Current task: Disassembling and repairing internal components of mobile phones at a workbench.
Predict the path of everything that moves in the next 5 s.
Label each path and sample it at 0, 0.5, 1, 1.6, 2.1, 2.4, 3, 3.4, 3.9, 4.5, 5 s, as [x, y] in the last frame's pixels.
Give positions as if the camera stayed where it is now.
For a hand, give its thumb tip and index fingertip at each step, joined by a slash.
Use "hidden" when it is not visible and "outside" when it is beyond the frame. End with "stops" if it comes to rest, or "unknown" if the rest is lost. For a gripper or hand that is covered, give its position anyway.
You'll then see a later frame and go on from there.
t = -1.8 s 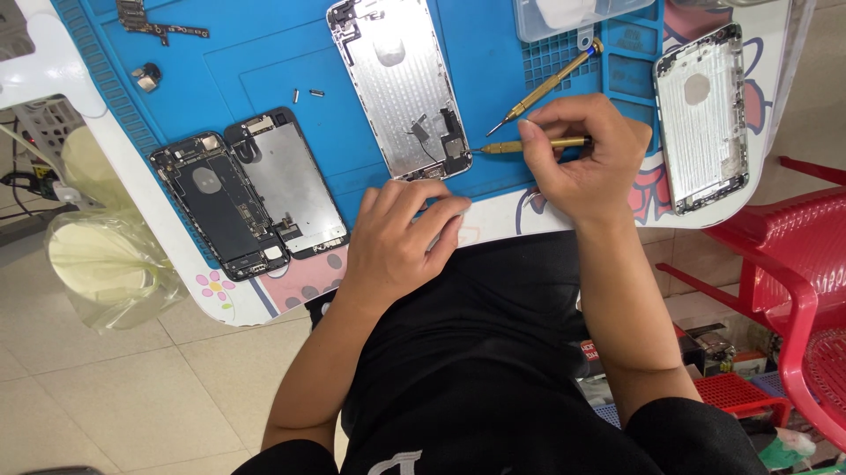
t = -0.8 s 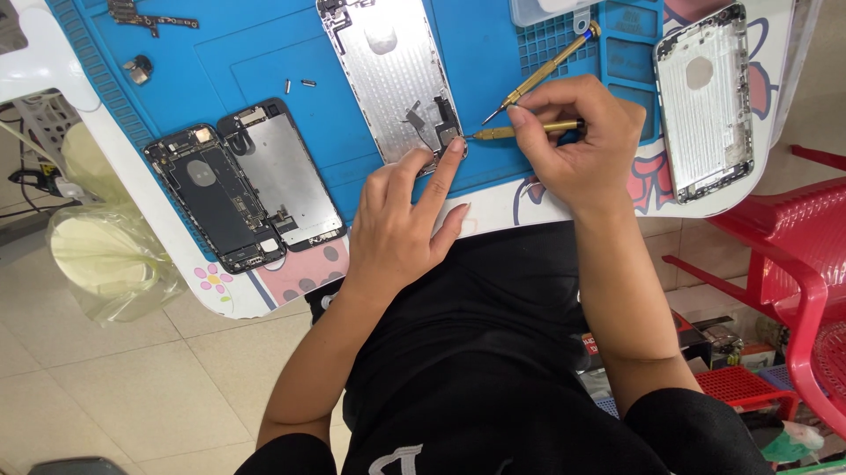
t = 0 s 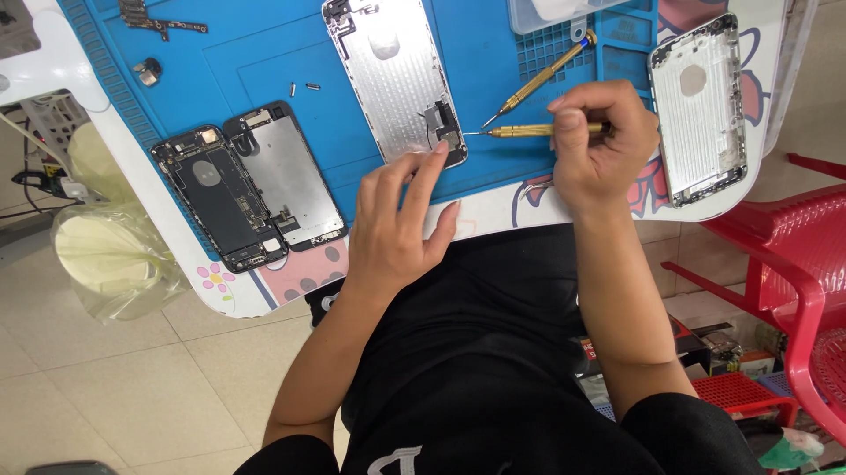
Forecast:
gold screwdriver with black band: [539, 131] [548, 118] [500, 147] [475, 163] hidden hidden hidden hidden hidden hidden [501, 143]
left hand: [457, 202]/[446, 148] [440, 202]/[422, 154] [443, 199]/[423, 150] [439, 204]/[420, 155] [434, 204]/[415, 158] [436, 205]/[406, 154] [436, 205]/[377, 144] [438, 207]/[385, 144] [433, 207]/[387, 145] [433, 204]/[389, 142] [436, 200]/[387, 138]
right hand: [562, 99]/[565, 103] [544, 114]/[545, 110] [476, 150]/[485, 135] [444, 174]/[451, 159] [427, 180]/[438, 168] [430, 165]/[501, 150] [423, 171]/[491, 148] [442, 173]/[476, 149] [426, 170]/[462, 147] [440, 169]/[430, 140] [469, 155]/[472, 138]

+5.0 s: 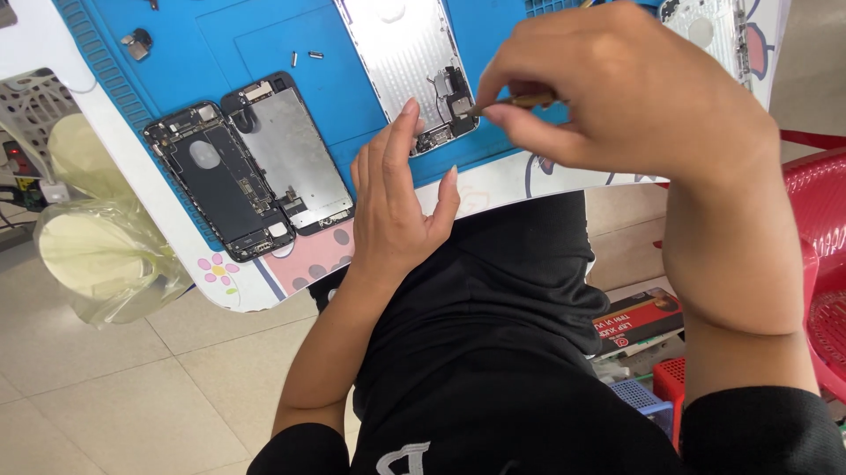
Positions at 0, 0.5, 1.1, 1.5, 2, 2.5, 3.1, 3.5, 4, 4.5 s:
gold screwdriver with black band: [526, 100] [541, 77] [538, 86] [532, 88] [552, 81] [558, 83] [558, 78] [562, 75] [556, 78] [576, 78]
small black phone speaker module: [459, 98] [459, 98] [459, 98] [459, 98] [459, 98] [456, 99] [460, 91] [481, 102] [476, 105] [464, 107]
left hand: [451, 174]/[404, 107] [450, 166]/[432, 114] [450, 164]/[433, 112] [449, 165]/[435, 115] [449, 164]/[436, 117] [461, 120]/[441, 105] [463, 113]/[448, 108] [471, 111]/[459, 113] [467, 112]/[456, 114] [448, 118]/[438, 122]
right hand: [494, 116]/[495, 98] [529, 69]/[526, 77] [516, 79]/[518, 90] [510, 83]/[516, 90] [542, 72]/[535, 79] [552, 75]/[544, 72] [556, 69]/[547, 69] [556, 66]/[551, 64] [553, 67]/[548, 64] [580, 76]/[566, 65]

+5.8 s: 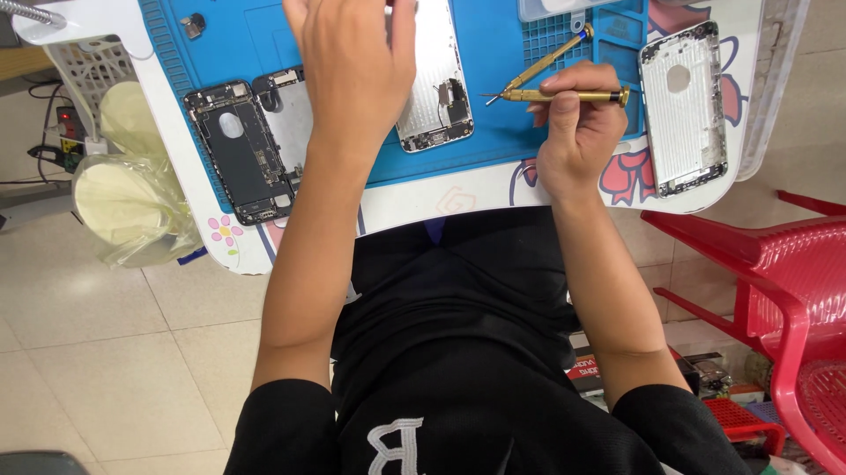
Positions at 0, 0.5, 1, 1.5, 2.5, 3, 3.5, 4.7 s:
gold screwdriver with black band: [562, 96] [550, 99] [528, 106] [515, 108] [526, 111] [496, 125] [509, 114] [524, 111]
right hand: [563, 94]/[555, 83] [549, 101]/[542, 91] [521, 100]/[518, 96] [501, 106]/[502, 106] [524, 104]/[520, 108] [467, 126]/[481, 119] [487, 110]/[490, 114] [515, 107]/[510, 106]

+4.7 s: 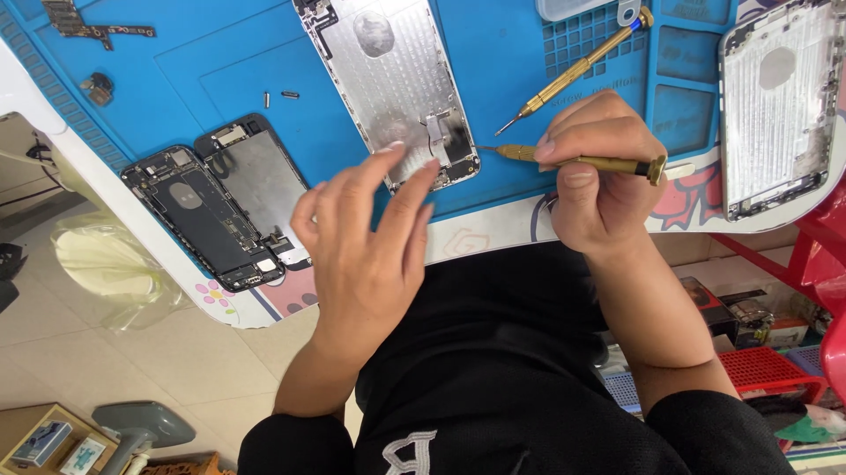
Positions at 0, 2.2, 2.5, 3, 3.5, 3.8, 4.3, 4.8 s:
gold screwdriver with black band: [579, 161] [564, 151] [560, 150] [573, 153] [658, 193] [623, 154] [574, 162] [565, 151]
small black phone speaker module: outside outside outside outside [485, 118] [500, 183] [490, 175] [498, 178]
right hand: [565, 162]/[556, 144] [542, 156]/[539, 137] [539, 152]/[535, 136] [553, 160]/[545, 138] [660, 215]/[625, 171] [623, 226]/[613, 173] [479, 207]/[550, 190] [467, 187]/[526, 186]

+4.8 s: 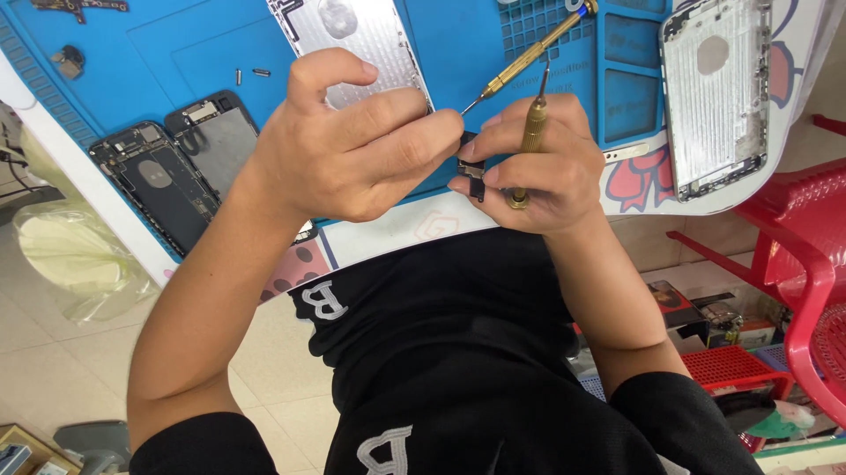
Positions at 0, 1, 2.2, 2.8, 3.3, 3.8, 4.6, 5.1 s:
gold screwdriver with black band: [531, 137] [547, 108] [589, 94] [569, 87] [601, 113] [556, 159] [550, 145] [552, 148]
small black phone speaker module: [472, 165] [470, 153] [424, 99] [426, 104] [430, 104] [435, 94] stops
left hand: [426, 139]/[425, 136] [437, 119]/[431, 122] [414, 129]/[400, 116] [423, 142]/[419, 127] [425, 140]/[421, 127] [429, 132]/[428, 121] stops
right hand: [444, 174]/[497, 168] [462, 168]/[509, 143] [583, 105]/[558, 89] [550, 85]/[533, 89] [607, 110]/[574, 92] [551, 185]/[541, 141] [537, 167]/[527, 129] [544, 175]/[525, 131]

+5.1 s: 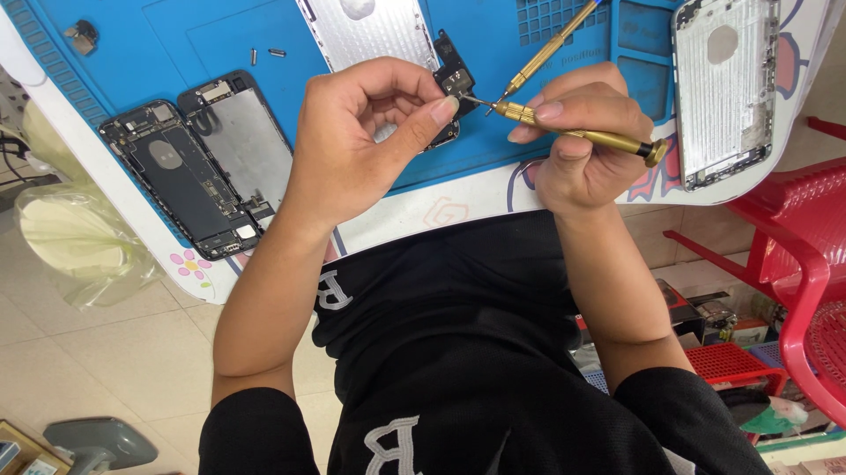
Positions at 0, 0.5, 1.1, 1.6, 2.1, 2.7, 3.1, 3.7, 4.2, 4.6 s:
gold screwdriver with black band: [574, 128] [574, 124] [603, 122] [606, 120] [605, 115] [554, 109] [505, 151] [506, 146] [464, 153] hidden
small black phone speaker module: [453, 74] [455, 75] [476, 16] hidden hidden hidden hidden hidden hidden hidden
left hand: [445, 111]/[443, 100] [448, 113]/[444, 101] [461, 45]/[450, 39] unknown
right hand: [566, 154]/[545, 112] [569, 140]/[550, 100] [608, 148]/[592, 96] [610, 150]/[590, 96] [605, 132]/[583, 85] [539, 123]/[520, 98] [461, 158]/[477, 131] [458, 146]/[477, 123] [443, 152]/[433, 102] [446, 130]/[490, 119]

